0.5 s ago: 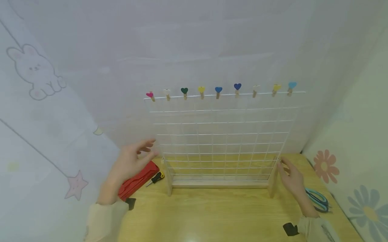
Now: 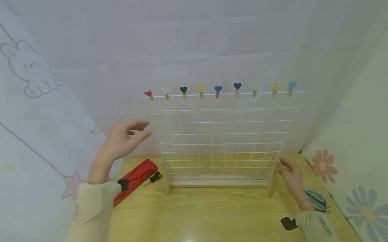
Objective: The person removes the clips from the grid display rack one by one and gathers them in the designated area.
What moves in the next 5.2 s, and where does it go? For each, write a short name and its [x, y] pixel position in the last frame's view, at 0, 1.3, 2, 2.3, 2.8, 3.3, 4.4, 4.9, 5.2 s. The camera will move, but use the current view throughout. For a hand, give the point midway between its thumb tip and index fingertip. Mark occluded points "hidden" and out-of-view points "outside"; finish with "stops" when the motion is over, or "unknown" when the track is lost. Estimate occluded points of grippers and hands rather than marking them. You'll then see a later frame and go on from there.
pink heart clip: [149, 95] [149, 95] [151, 96] [152, 96] [152, 96] [146, 91] [153, 162] [157, 178] [160, 187]
left hand: [145, 128] [138, 92] [149, 90] [149, 92] [149, 91] [141, 83] [149, 156] [155, 173] [159, 181]

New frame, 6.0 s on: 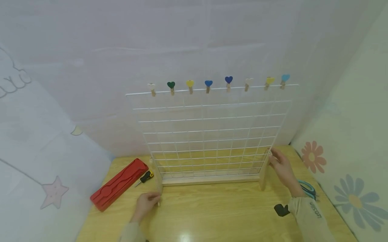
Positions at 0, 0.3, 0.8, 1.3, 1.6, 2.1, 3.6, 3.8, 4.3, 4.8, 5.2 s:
left hand: [156, 196] [157, 198] [155, 198] [154, 197] [154, 197] [154, 197] [148, 176] [148, 174] [146, 164] [141, 142] [137, 120]

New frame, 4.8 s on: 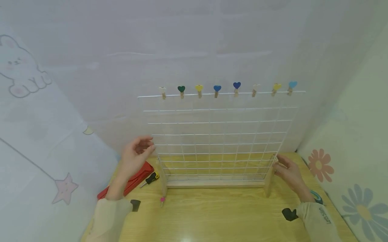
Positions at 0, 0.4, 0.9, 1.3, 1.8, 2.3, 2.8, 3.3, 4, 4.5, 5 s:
white heart clip: [163, 93] [163, 93] [163, 93] [163, 93] [163, 94] [163, 95] [163, 94] [159, 84] [151, 123] [148, 146] [149, 168]
left hand: [149, 143] [148, 121] [152, 94] [156, 86] [160, 89] [159, 88] [158, 88] [154, 80] [149, 118] [146, 143] [147, 162]

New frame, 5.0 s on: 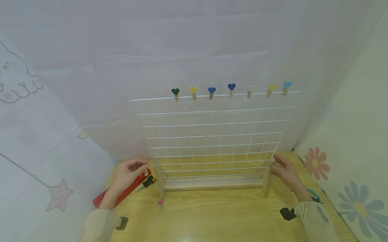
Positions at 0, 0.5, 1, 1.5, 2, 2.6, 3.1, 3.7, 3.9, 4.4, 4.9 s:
white heart clip: [145, 171] [145, 184] [145, 194] [147, 201] [148, 204] [152, 204] stops
left hand: [143, 166] [142, 180] [143, 190] [143, 198] [144, 201] [147, 202] [149, 201] [147, 199] [145, 196] [140, 180] [151, 165]

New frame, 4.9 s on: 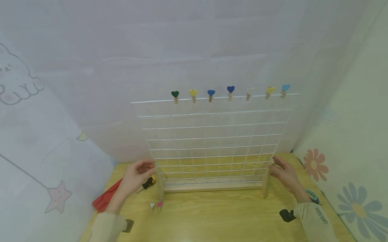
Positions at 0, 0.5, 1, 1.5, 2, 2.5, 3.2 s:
left hand: [150, 166] [156, 138] [161, 108] [167, 92] [173, 92] stops

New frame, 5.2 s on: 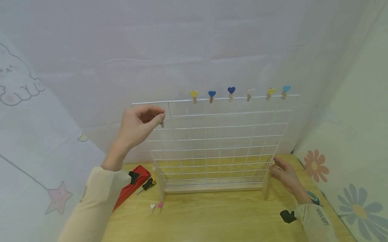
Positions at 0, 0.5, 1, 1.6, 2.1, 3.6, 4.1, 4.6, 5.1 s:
dark green heart clip: [162, 122] [160, 146] [155, 162] [149, 178] [143, 191] [147, 210] stops
left hand: [160, 116] [158, 141] [153, 157] [146, 172] [142, 187] [144, 205] [144, 203] [141, 198] [143, 179]

